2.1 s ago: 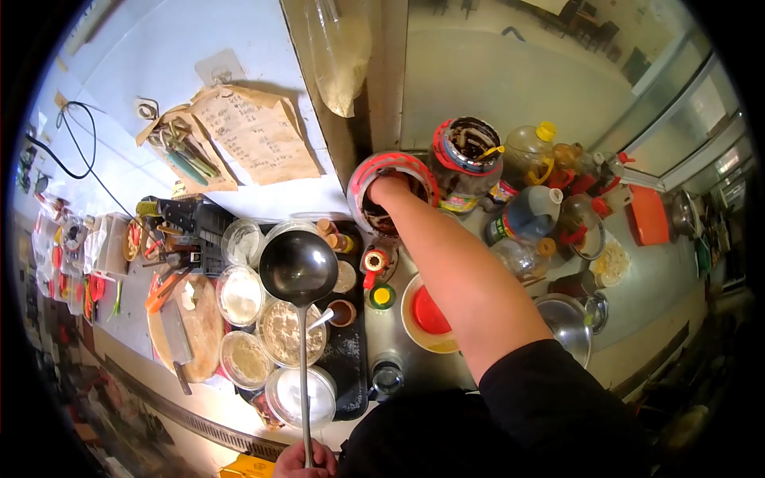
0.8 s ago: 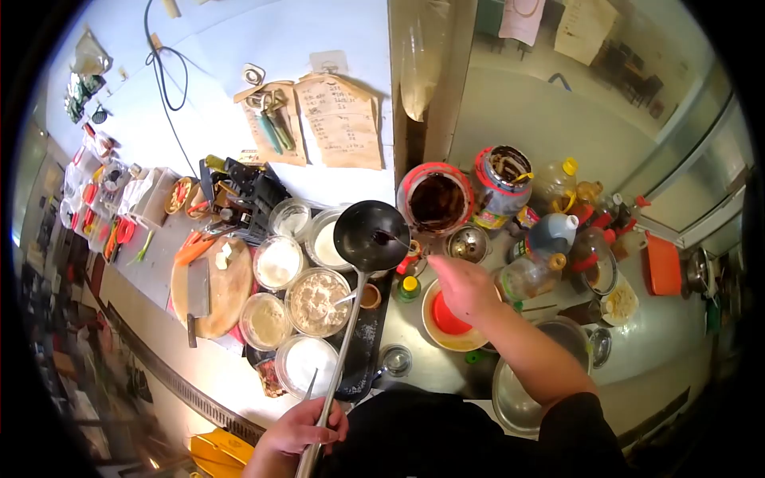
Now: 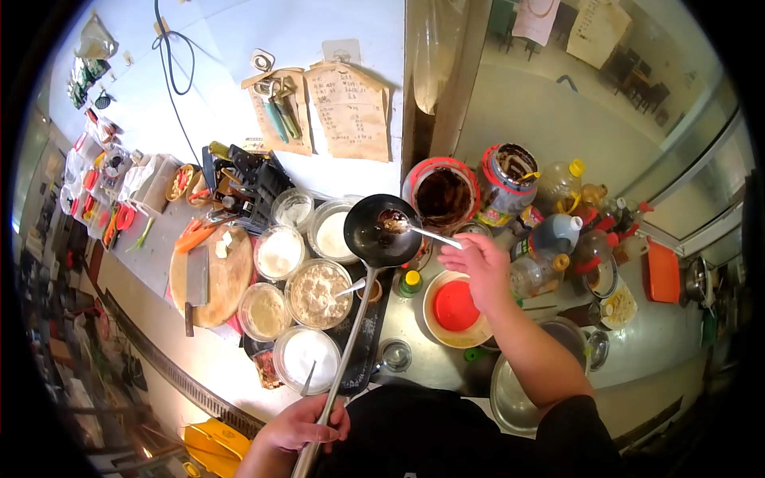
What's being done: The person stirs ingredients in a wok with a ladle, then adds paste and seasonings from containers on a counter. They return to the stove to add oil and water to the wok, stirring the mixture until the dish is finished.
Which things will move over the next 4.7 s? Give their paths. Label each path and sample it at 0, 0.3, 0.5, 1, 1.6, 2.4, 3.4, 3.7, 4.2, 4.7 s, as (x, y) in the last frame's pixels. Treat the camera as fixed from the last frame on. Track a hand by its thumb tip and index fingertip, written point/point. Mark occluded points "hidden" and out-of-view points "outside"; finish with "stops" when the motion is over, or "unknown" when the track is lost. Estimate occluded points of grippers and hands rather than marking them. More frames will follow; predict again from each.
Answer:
long-handled steel ladle: (382, 231) (384, 234) (384, 236) (341, 238) (212, 285) (199, 346) (229, 359) (232, 359) (221, 348) (219, 345)
metal spoon coated with dark paste: (421, 232) (419, 233) (420, 235) (479, 260) hidden hidden hidden hidden hidden hidden
small metal seasoning spoon: (308, 378) (308, 378) (308, 378) (308, 378) (308, 378) (318, 363) (279, 355) (261, 372) (313, 359) (322, 358)
left hand: (337, 436)/(333, 421) (337, 438)/(334, 423) (337, 439)/(333, 424) (311, 439)/(309, 424) (262, 465)/(255, 451) outside/(236, 477) outside outside outside/(245, 476) outside/(241, 472)
right hand: (464, 244)/(455, 238) (460, 258)/(453, 246) (462, 261)/(459, 247) (496, 266)/(493, 262) (344, 288)/(348, 283) (314, 371)/(315, 367) (287, 366)/(284, 360) (272, 402)/(261, 397) (316, 371)/(313, 365) (328, 360)/(326, 358)

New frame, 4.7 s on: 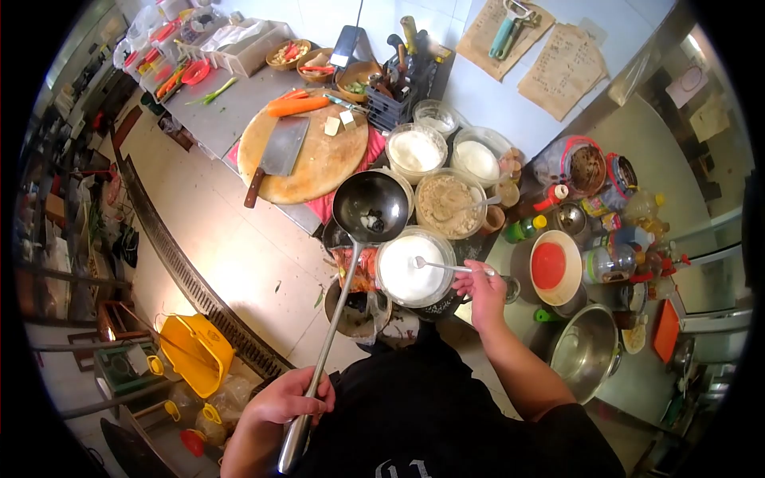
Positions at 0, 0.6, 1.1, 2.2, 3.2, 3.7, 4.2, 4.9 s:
long-handled steel ladle: (371, 207) (388, 206) (405, 203) (376, 190) (382, 188) (382, 189) (383, 190) (383, 182)
small metal seasoning spoon: (447, 266) (442, 235) (429, 230) (441, 250) (443, 265) (451, 258) (447, 234) (441, 253)
left hand: (324, 410)/(321, 396) (335, 410)/(332, 395) (347, 408)/(345, 395) (343, 397)/(338, 383) (350, 400)/(344, 385) (349, 399)/(344, 385) (349, 398)/(345, 384) (355, 390)/(348, 377)
right hand: (475, 265)/(466, 265) (482, 246)/(471, 240) (455, 270)/(449, 258) (483, 246)/(471, 246) (461, 269)/(453, 267) (473, 258)/(463, 257) (487, 237)/(475, 235) (479, 257)/(470, 252)

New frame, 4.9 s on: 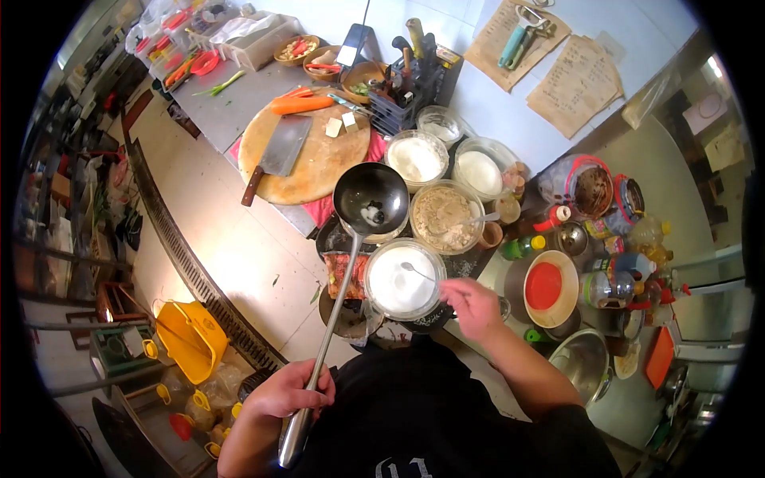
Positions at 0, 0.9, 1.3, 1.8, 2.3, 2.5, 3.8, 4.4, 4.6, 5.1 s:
long-handled steel ladle: (371, 198) (385, 186) (402, 185) (423, 166) (450, 143) (463, 138) (598, 280) outside hidden hidden
small metal seasoning spoon: (424, 276) (477, 211) (460, 195) (499, 172) (500, 160) (496, 179) (473, 338) hidden hidden hidden
left hand: (326, 402)/(321, 389) (341, 391)/(337, 376) (358, 380)/(354, 367) (382, 364)/(377, 351) (422, 311)/(419, 300) (435, 298)/(430, 287) (406, 442)/(411, 423) outside outside outside
right hand: (466, 281)/(457, 274) (488, 210)/(482, 209) (498, 202)/(488, 199) (508, 176)/(503, 173) (534, 169)/(525, 169) (511, 176)/(506, 177) (476, 394)/(494, 372) outside outside outside

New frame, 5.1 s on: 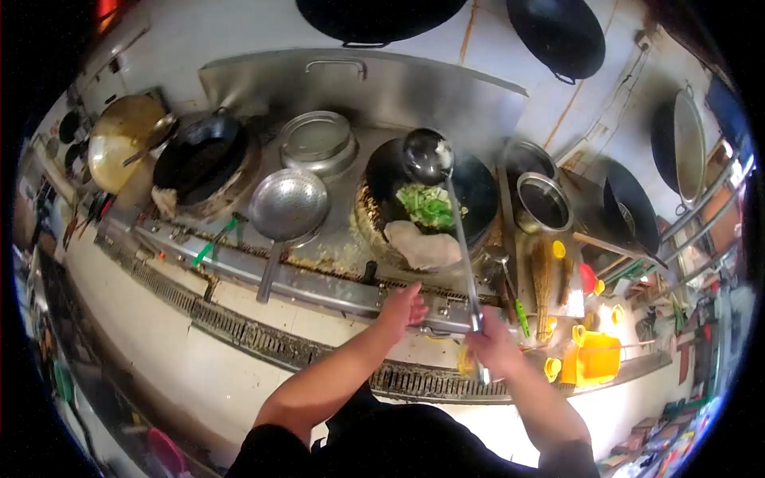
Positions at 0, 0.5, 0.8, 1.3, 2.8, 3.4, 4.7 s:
long-handled steel ladle: (428, 155) (433, 183) (439, 194) (441, 206) (426, 197) (428, 192) (446, 163)
black wok with vegetables: (430, 197) (429, 194) (431, 204) (430, 214) (431, 200) (424, 211) (429, 191)
beige cloth: (422, 246) (427, 242) (415, 285) (416, 299) (408, 272) (395, 279) (420, 234)
left hand: (417, 284)/(419, 292) (426, 235)/(427, 240) (416, 285)/(415, 285) (416, 291)/(415, 293) (399, 273)/(393, 266) (397, 268)/(393, 267) (418, 230)/(415, 240)
right hand: (471, 338)/(471, 321) (492, 299)/(491, 265) (493, 315)/(493, 279) (501, 328)/(497, 292) (487, 316)/(486, 286) (495, 318)/(492, 284) (489, 285)/(488, 260)

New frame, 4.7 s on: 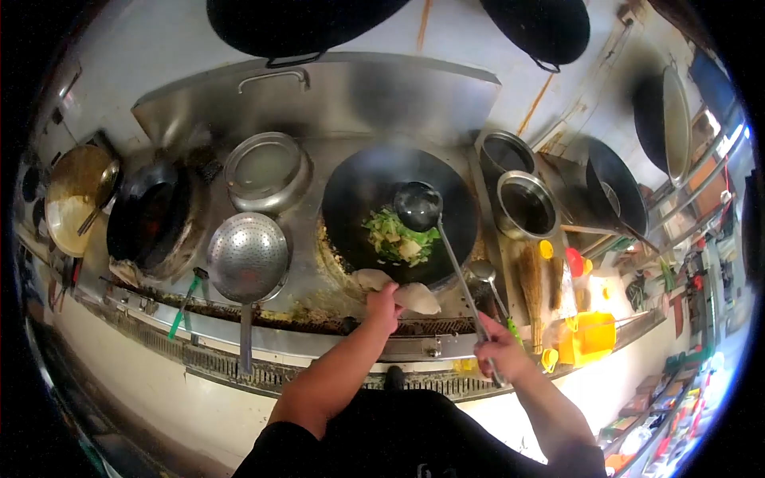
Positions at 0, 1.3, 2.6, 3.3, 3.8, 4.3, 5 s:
long-handled steel ladle: (417, 206) (178, 127) (204, 138) (377, 238) (404, 208) (398, 185) (219, 148)
curved steel faucet spout: (270, 74) (236, 89) (272, 82) stops
left hand: (394, 280)/(392, 287) (228, 386)/(224, 385) (241, 395)/(239, 396) (267, 404)/(266, 403) (263, 411)/(263, 409) (264, 399)/(265, 400) (254, 419)/(250, 418)
right hand: (482, 351)/(478, 317) (213, 175)/(204, 172) (261, 173)/(245, 172) (447, 336)/(445, 317) (440, 317)/(443, 295) (450, 353)/(457, 317) (251, 201)/(252, 201)

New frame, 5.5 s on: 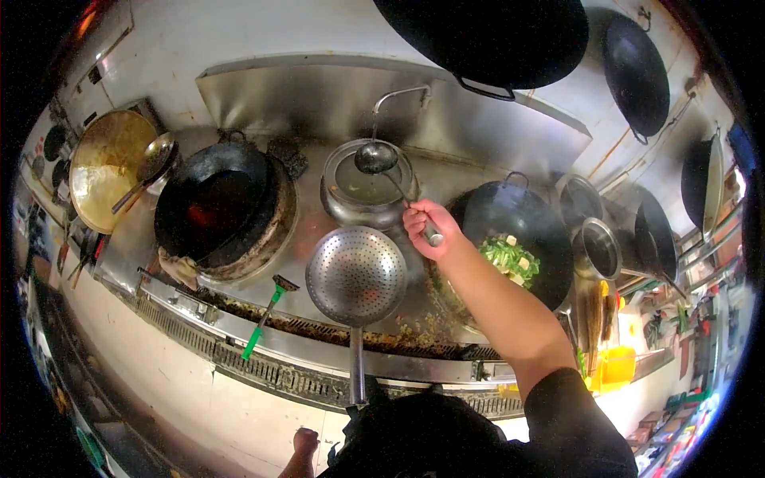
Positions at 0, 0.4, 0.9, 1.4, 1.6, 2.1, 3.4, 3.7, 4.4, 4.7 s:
long-handled steel ladle: (375, 158) (386, 153) (497, 201) (562, 256) (575, 254) (568, 233) (407, 177) (376, 113) (526, 227) (561, 242)
perforated steel strainer: (356, 276) (356, 276) (356, 276) (356, 276) (356, 276) (356, 276) (336, 282) stops
left hand: (318, 435)/(315, 435) (321, 429)/(317, 428) (329, 425)/(325, 424) (337, 415)/(340, 417) (339, 422)/(338, 418) (337, 413)/(337, 413) (302, 384)/(306, 385) (290, 409)/(297, 411) (350, 430)/(346, 434) (391, 415)/(391, 418)
right hand: (414, 204)/(411, 205) (435, 207)/(430, 207) (574, 306)/(559, 294) (583, 357)/(579, 335) (584, 360)/(583, 335) (611, 349)/(598, 329) (493, 279)/(482, 278) (447, 189)/(444, 191) (570, 352)/(566, 320) (580, 351)/(583, 323)

